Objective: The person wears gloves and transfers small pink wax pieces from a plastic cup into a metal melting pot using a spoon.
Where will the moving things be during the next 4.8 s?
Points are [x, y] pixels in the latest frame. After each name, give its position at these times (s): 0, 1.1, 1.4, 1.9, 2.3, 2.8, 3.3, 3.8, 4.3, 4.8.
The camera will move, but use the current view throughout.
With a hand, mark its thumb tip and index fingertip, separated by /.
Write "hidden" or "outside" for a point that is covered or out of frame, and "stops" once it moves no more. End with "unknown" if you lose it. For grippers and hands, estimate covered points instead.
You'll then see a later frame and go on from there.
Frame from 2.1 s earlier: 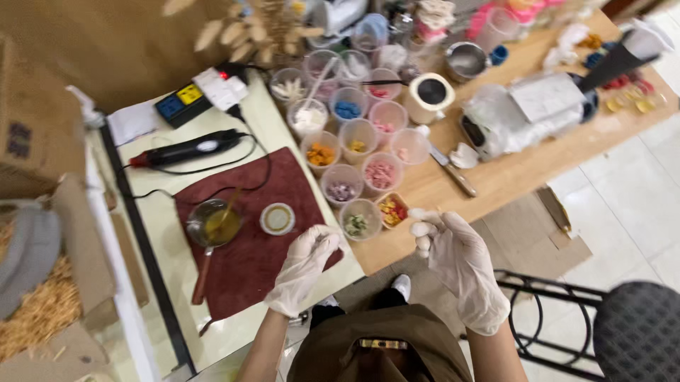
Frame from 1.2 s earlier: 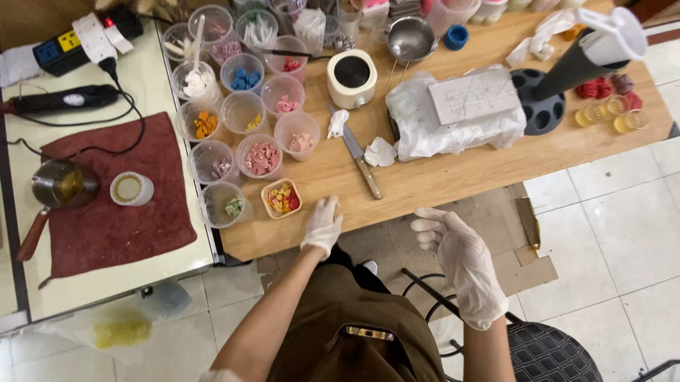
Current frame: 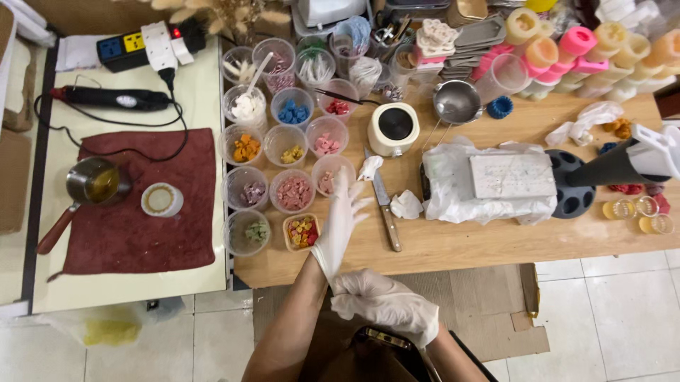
black stand with round holed base: [574, 180] [574, 180] [574, 180] [574, 180] [574, 180] [574, 180] [606, 155] [541, 157] stops
white plastic measuring jug: [657, 155] [657, 155] [657, 155] [657, 155] [639, 155] [653, 139] [632, 117] [611, 120] stops
left hand: [341, 177]/[351, 175] [396, 190]/[398, 167] [426, 195]/[430, 172] [579, 178]/[594, 142] [568, 174]/[568, 156] [589, 153]/[594, 132] [583, 125]/[593, 95] [626, 132]/[639, 81] [601, 148]/[602, 105] [562, 176]/[562, 140]
right hand: [334, 305]/[344, 312] [437, 235]/[431, 221] [563, 249]/[552, 238] [593, 209]/[645, 174] [623, 187]/[651, 154] [630, 191]/[628, 167] [547, 187]/[558, 144] [542, 146]/[539, 144] [622, 162]/[623, 146] outside

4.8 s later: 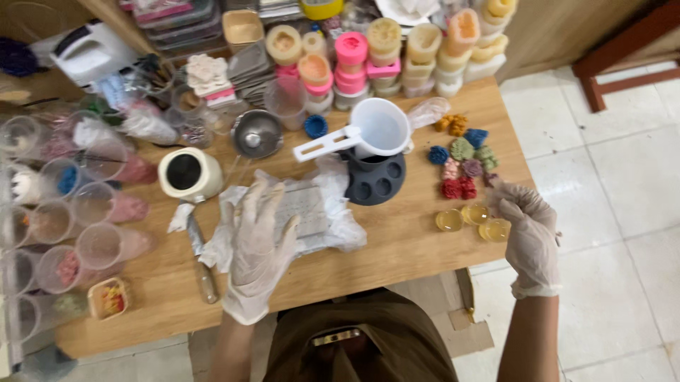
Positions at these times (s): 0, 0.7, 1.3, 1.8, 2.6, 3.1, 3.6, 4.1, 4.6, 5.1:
metal melting pot with wire handle: [256, 134] [256, 134] [256, 134] [256, 134] [256, 134] [256, 134] [251, 147] [191, 165] [210, 158] [221, 157]
left hand: [298, 223]/[281, 188] [207, 279]/[193, 267] [168, 332]/[144, 320] [134, 332]/[113, 324] [66, 286]/[52, 269] [49, 290]/[33, 273] [80, 278]/[68, 259] [187, 275]/[186, 266] [202, 241]/[196, 231] [146, 281]/[146, 269]
right hand: [504, 201]/[504, 189] [350, 234]/[340, 220] [320, 234]/[308, 220] [279, 246]/[272, 230] [240, 211]/[238, 199] [315, 182]/[315, 180] [250, 167]/[244, 175] [197, 210]/[194, 210] [233, 211]/[231, 208] [252, 209]/[262, 206]

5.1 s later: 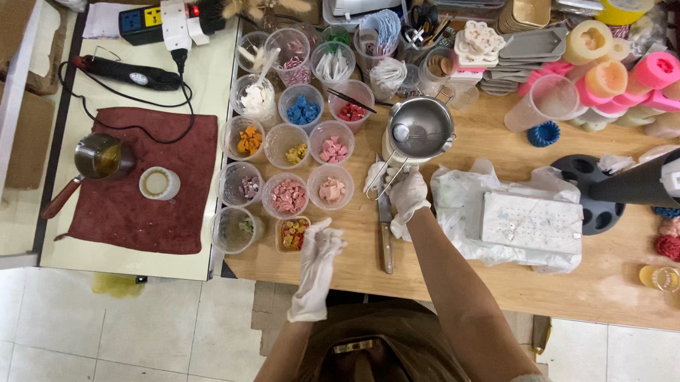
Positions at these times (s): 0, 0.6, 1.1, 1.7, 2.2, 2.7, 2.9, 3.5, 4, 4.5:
plastic cup of dusty pink wax pieces: [286, 195] [286, 195] [286, 195] [286, 195] [282, 197] [262, 198] [310, 189] [363, 150] [372, 130] [379, 129]
small metal spoon: [405, 133] [405, 133] [405, 133] [405, 133] [405, 133] [405, 133] [405, 133] [414, 143] [402, 150] [408, 143]
left hand: [336, 237]/[329, 222] [384, 195]/[374, 160] [387, 192]/[378, 154] [270, 225]/[250, 201] [290, 228]/[257, 179] [286, 228]/[219, 180] [324, 239]/[260, 154] [384, 194]/[369, 128] [386, 158]/[388, 92] [387, 145]/[404, 94]
right hand: [392, 183]/[397, 183] [437, 201]/[422, 203] [491, 196]/[470, 201] [442, 178]/[429, 186] [457, 184]/[437, 187] [460, 187]/[448, 186] [394, 230]/[395, 177] [428, 164]/[423, 149] [438, 149]/[447, 156] [439, 143]/[445, 149]

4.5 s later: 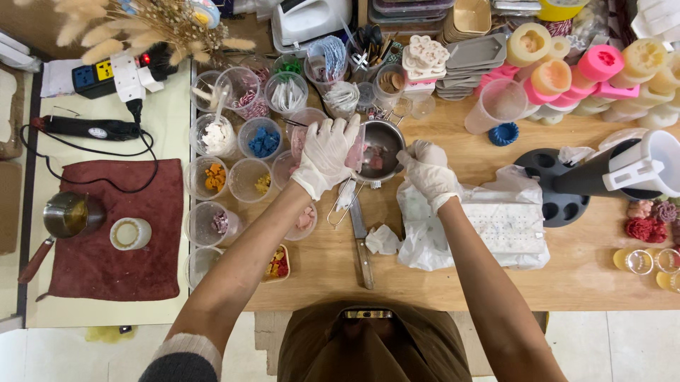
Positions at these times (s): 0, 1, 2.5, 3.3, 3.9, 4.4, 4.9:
plastic cup of dusty pink wax pieces: [342, 146] [343, 146] [339, 145] [341, 142] [301, 125] [216, 221] [135, 262]
small metal spoon: [378, 152] [388, 145] [391, 141] [377, 143] [388, 145] [385, 145] [362, 153]
left hand: [347, 166]/[354, 115] [355, 173]/[356, 113] [352, 171]/[354, 109] [353, 171]/[353, 109] [321, 153]/[299, 105] [241, 244]/[168, 200] [171, 266]/[100, 271]
right hand: [400, 156]/[407, 161] [397, 157]/[403, 162] [407, 156]/[415, 163] [385, 161]/[393, 162] [412, 154]/[416, 154] [403, 161]/[413, 152] [332, 226]/[332, 219]

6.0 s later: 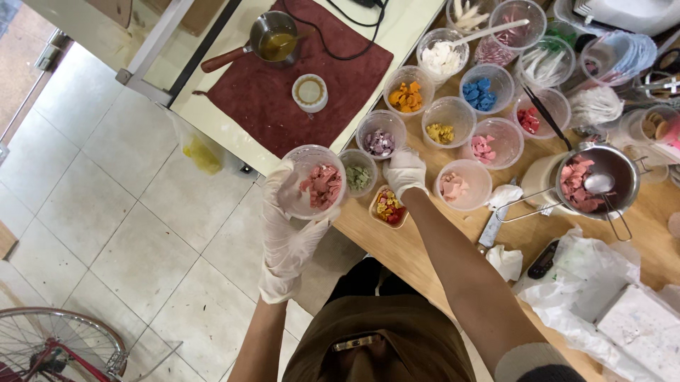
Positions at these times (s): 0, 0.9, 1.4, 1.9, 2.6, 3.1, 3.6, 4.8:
metal melting pot with wire handle: [597, 180] [597, 180] [597, 180] [597, 180] [582, 175] [577, 175] stops
plastic cup of dusty pink wax pieces: [313, 183] [417, 180] [406, 173] [421, 165] stops
small metal spoon: [600, 186] [600, 186] [600, 186] [600, 186] [593, 182] [617, 190] [621, 181] [627, 181]
left hand: [337, 216]/[291, 174] [429, 206]/[398, 162] [421, 193]/[394, 163] [451, 203]/[439, 169] [526, 212]/[539, 177] [511, 199]/[538, 177] [506, 198]/[543, 180] [508, 197]/[534, 177]
right hand: [386, 158]/[395, 156] [441, 225]/[444, 227] [611, 230]/[608, 250] [638, 228]/[646, 217] [611, 208]/[608, 204] [616, 213]/[617, 210] [625, 218]/[621, 220] [617, 195]/[614, 208]

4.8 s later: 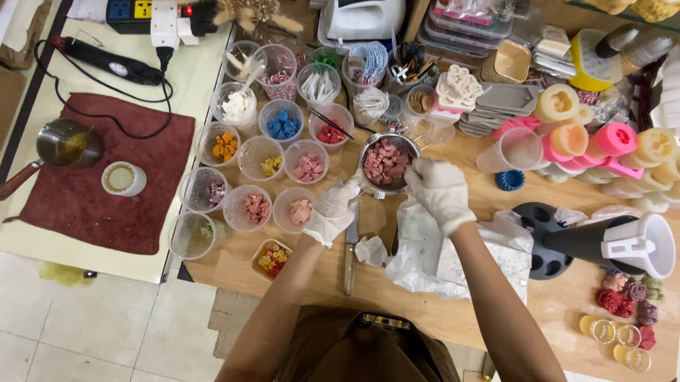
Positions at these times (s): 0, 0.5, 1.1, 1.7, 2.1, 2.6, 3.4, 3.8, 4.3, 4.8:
small metal spoon: [407, 159] [404, 170] [391, 165] [392, 185] [403, 152] [396, 172] [389, 171] [385, 169] [394, 169] [397, 174]
right hand: [407, 172]/[414, 181] [404, 178]/[412, 182] [408, 188]/[412, 192] [403, 194]/[412, 197] [412, 162]/[421, 168] [414, 193]/[413, 190] [408, 191]/[417, 195] [405, 192]/[413, 194] [412, 194]/[418, 195] [409, 202]/[416, 199]

